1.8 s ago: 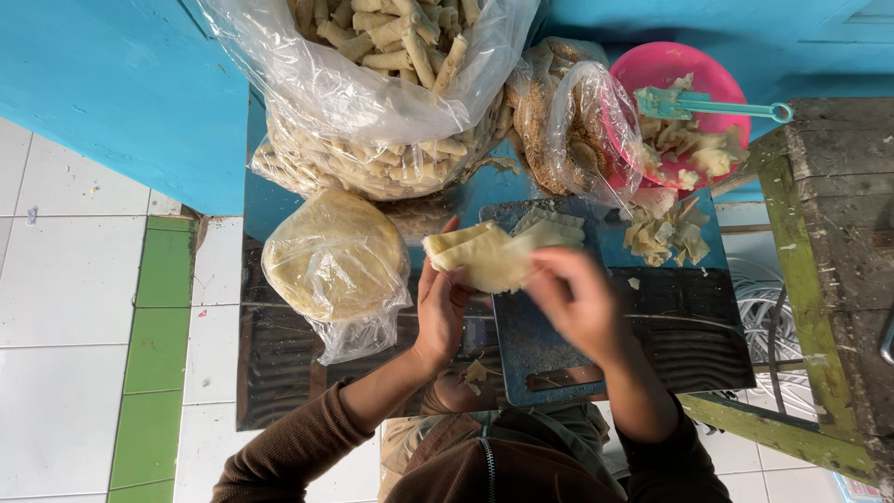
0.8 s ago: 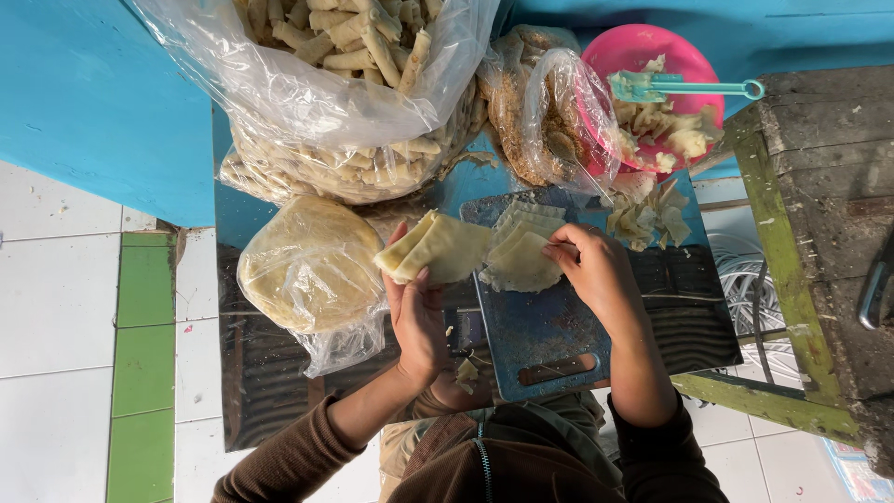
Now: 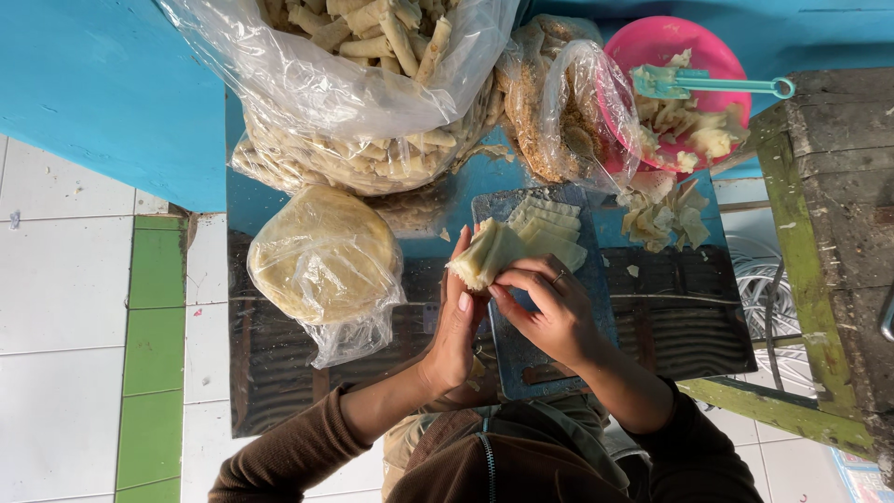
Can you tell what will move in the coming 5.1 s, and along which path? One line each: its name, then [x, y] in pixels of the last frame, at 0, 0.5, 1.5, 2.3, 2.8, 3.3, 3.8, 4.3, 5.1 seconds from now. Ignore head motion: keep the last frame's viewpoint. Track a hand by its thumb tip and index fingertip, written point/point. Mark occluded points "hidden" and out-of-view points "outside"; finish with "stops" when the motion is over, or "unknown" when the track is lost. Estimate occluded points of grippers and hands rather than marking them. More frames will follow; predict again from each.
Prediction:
stack of pale yellow pastry wrappers: [485, 254] [487, 257] [459, 251] [484, 263] [455, 248] [489, 259] [487, 255] [475, 252] [495, 276]
thin pastry wrapper: hidden hidden [634, 233] [519, 286] [538, 269] [550, 273] [550, 273] hidden hidden
thin pastry wrapper: hidden hidden hidden hidden hidden hidden hidden [546, 251] [534, 295]
left hand: [462, 294]/[464, 232] [472, 303]/[467, 234] [426, 261]/[427, 223] [461, 271]/[468, 239] [429, 263]/[425, 222] [449, 270]/[454, 225] [481, 288]/[479, 237] [444, 262]/[459, 224] [457, 275]/[482, 247]
right hand: [494, 287]/[502, 276] [499, 289]/[504, 278] [667, 235]/[664, 223] [542, 274]/[549, 268] [558, 252]/[567, 244] [550, 271]/[561, 260] [495, 283]/[504, 269] [594, 245]/[579, 238] [548, 283]/[552, 261]

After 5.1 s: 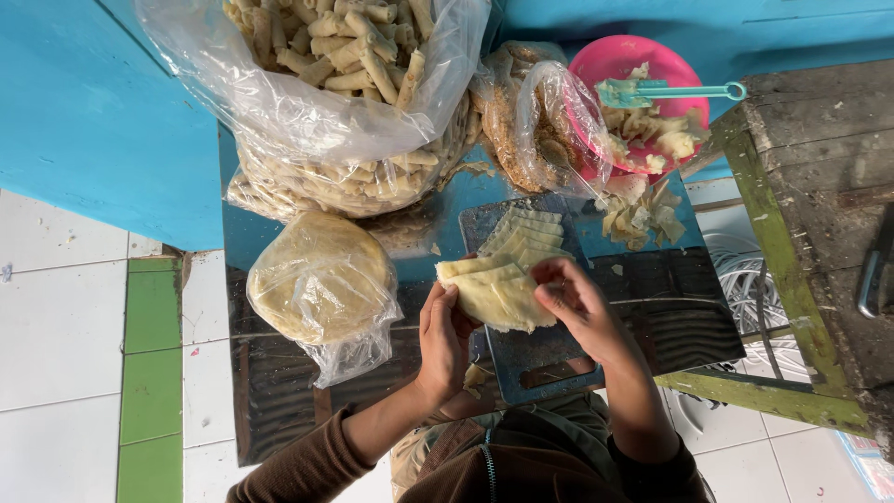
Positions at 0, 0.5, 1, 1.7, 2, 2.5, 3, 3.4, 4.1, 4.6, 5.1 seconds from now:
stack of pale yellow pastry wrappers: [486, 288] [473, 286] [468, 284] [478, 270] [487, 274] [483, 273] [476, 270] [474, 269] [483, 287] [461, 268] [476, 271]
thin pastry wrapper: [525, 303] [537, 287] [535, 286] [549, 282] hidden hidden hidden hidden hidden hidden hidden
thin pastry wrapper: hidden hidden hidden hidden hidden hidden [506, 275] [565, 254] [513, 312] [530, 303] [519, 311]
left hand: [449, 290]/[471, 261] [432, 288]/[451, 252] [426, 284]/[445, 246] [437, 275]/[451, 240] [453, 283]/[466, 246] [473, 295]/[473, 250] [472, 290]/[466, 249] [445, 284]/[442, 247] [455, 295]/[466, 256] [424, 280]/[428, 241] [447, 287]/[446, 251]
right hand: [537, 291]/[540, 270] [541, 278]/[553, 255] [540, 273]/[550, 251] [694, 242]/[715, 231] [550, 290]/[558, 280] [504, 289]/[504, 280] [528, 273]/[518, 264] [617, 253]/[604, 237] [532, 300]/[539, 280] [549, 288]/[552, 279] [519, 293]/[527, 281]

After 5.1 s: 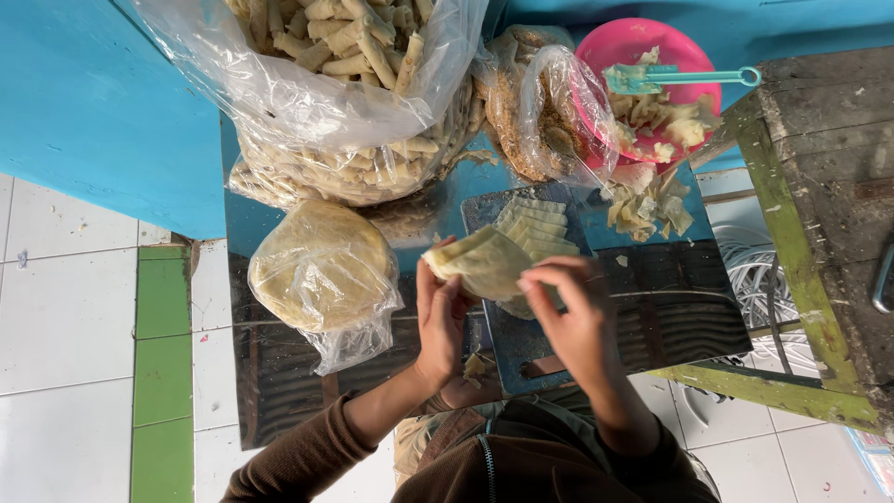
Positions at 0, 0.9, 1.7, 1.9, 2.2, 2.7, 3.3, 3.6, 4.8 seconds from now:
stack of pale yellow pastry wrappers: [479, 261] [484, 257] [463, 285] [482, 291] [488, 302] [439, 303] [484, 290] [502, 290] [502, 290]
thin pastry wrapper: hidden hidden [592, 247] [515, 304] [524, 308] [525, 282] hidden hidden hidden
left hand: [450, 278]/[450, 241] [496, 282]/[477, 234] [442, 305]/[425, 270] [453, 313]/[447, 277] [461, 318]/[456, 281] [428, 323]/[403, 292] [442, 314]/[454, 274] [482, 313]/[481, 272] [507, 311]/[493, 272]
right hand: [522, 284]/[531, 272] [508, 276]/[509, 268] [638, 246]/[627, 226] [541, 308]/[548, 286] [537, 289]/[532, 265] [543, 265]/[547, 257] [517, 313]/[526, 299] [522, 312]/[527, 300] [540, 302]/[533, 295]

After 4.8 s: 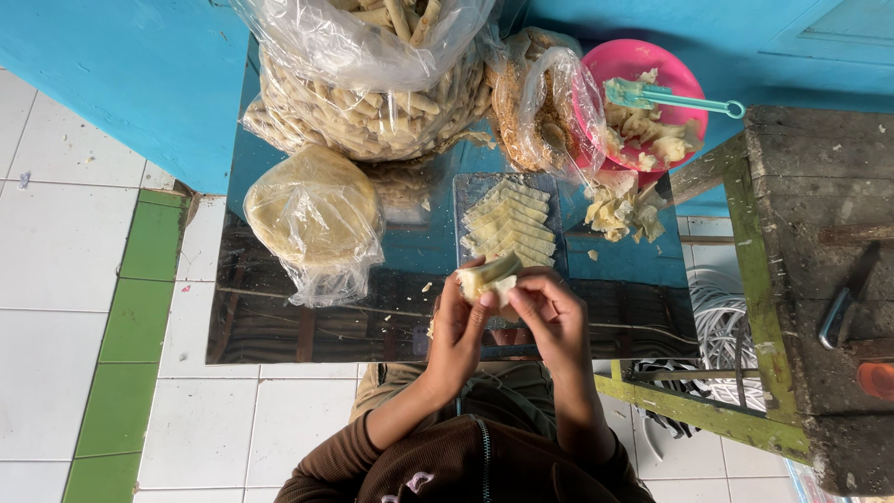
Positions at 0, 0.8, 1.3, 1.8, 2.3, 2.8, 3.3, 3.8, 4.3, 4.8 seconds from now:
stack of pale yellow pastry wrappers: [486, 275] [467, 275] [468, 281] [457, 278] [453, 273] [471, 286] [459, 296] [424, 287] [480, 281] [472, 283]
thin pastry wrapper: [500, 289] [508, 278] [491, 285] [509, 282] [547, 278] [509, 296] [505, 296] [513, 283] hidden hidden
left hand: [487, 295]/[481, 259] [442, 282]/[443, 253] [463, 303]/[454, 269] [432, 284]/[435, 256] [419, 284]/[416, 253] [438, 291]/[440, 265] [436, 300]/[437, 274] [394, 299]/[389, 268] [459, 299]/[469, 266] [455, 295]/[461, 267]
right hand: [520, 295]/[515, 288] [559, 273]/[548, 267] [488, 301]/[504, 281] [521, 287]/[533, 271] [570, 282]/[592, 258] [523, 287]/[539, 252] [528, 288]/[533, 283] [536, 282]/[546, 270] [486, 305]/[496, 293] [509, 296]/[509, 283]

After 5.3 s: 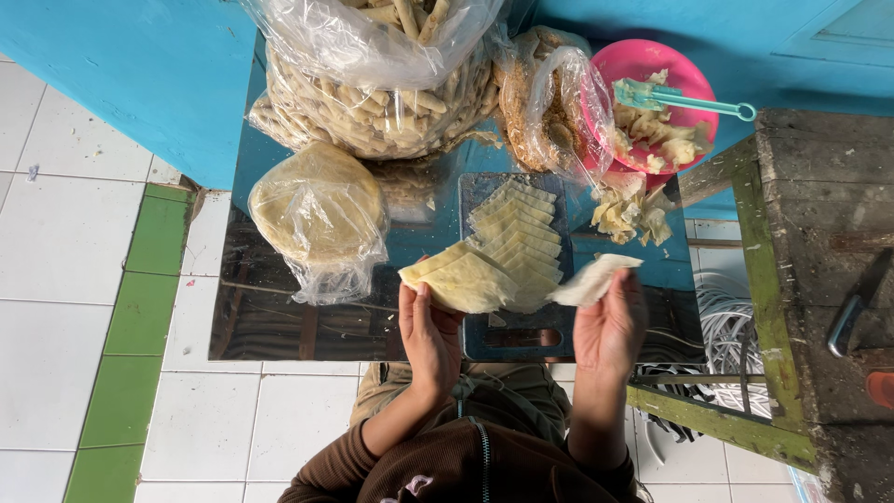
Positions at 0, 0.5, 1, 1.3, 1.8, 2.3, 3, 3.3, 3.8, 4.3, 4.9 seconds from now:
stack of pale yellow pastry wrappers: [458, 278] [476, 294] [431, 290] [426, 288] [426, 254] [465, 268] [474, 274] [478, 274] [482, 273] [484, 270] [470, 272]
thin pastry wrapper: [594, 279] [512, 313] [514, 305] [515, 301] [519, 302] hidden hidden hidden hidden hidden hidden
left hand: [418, 287]/[425, 258] [434, 297]/[445, 270] [395, 304]/[393, 274] [390, 302]/[388, 270] [420, 262]/[399, 227] [449, 293]/[439, 251] [475, 304]/[441, 253] [485, 305]/[440, 249] [487, 305]/[439, 247] [484, 304]/[437, 247] [471, 299]/[428, 250]
right hand: [621, 277]/[618, 264] [528, 301]/[541, 266] [527, 292]/[532, 287] [529, 288]/[545, 271] [627, 272]/[654, 259] [471, 301]/[480, 283] [490, 294]/[490, 288] [494, 291]/[496, 289] [493, 293]/[498, 288] [497, 291]/[498, 288] [508, 288]/[501, 287]

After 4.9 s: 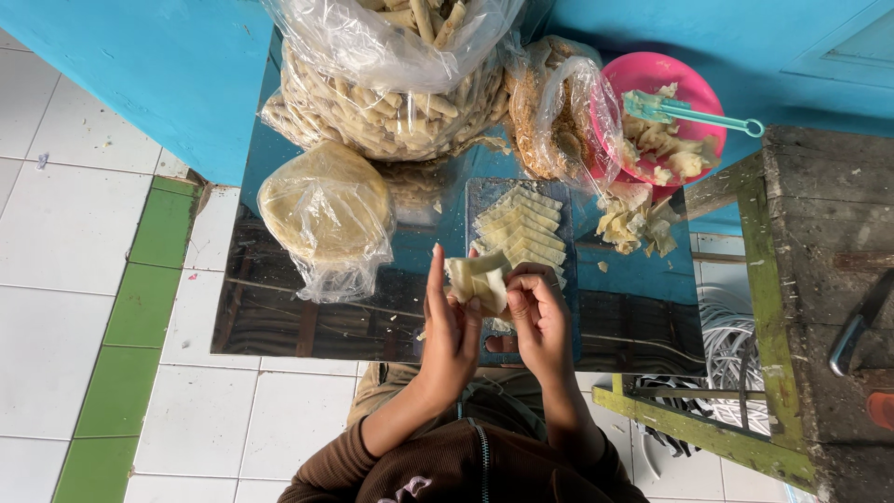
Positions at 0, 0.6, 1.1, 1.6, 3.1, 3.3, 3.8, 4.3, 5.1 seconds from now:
stack of pale yellow pastry wrappers: [474, 277] [470, 281] [465, 276] [471, 284] [413, 259] stops
thin pastry wrapper: [490, 289] [513, 290] [553, 274] [509, 297] [522, 317] stops
left hand: [474, 304]/[433, 253] [472, 300]/[434, 252] [448, 288]/[445, 273] [456, 296]/[449, 279] [421, 300]/[402, 278] [538, 382]/[558, 364] [592, 389]/[607, 342] [557, 385]/[568, 360] [583, 403]/[614, 371]
right hand: [511, 294]/[504, 292] [517, 294]/[523, 294] [595, 272]/[595, 266] [513, 308]/[542, 288] [585, 293]/[612, 280] [747, 229]/[727, 224] [708, 174]/[696, 176] [708, 164]/[695, 170] [709, 146]/[699, 153]

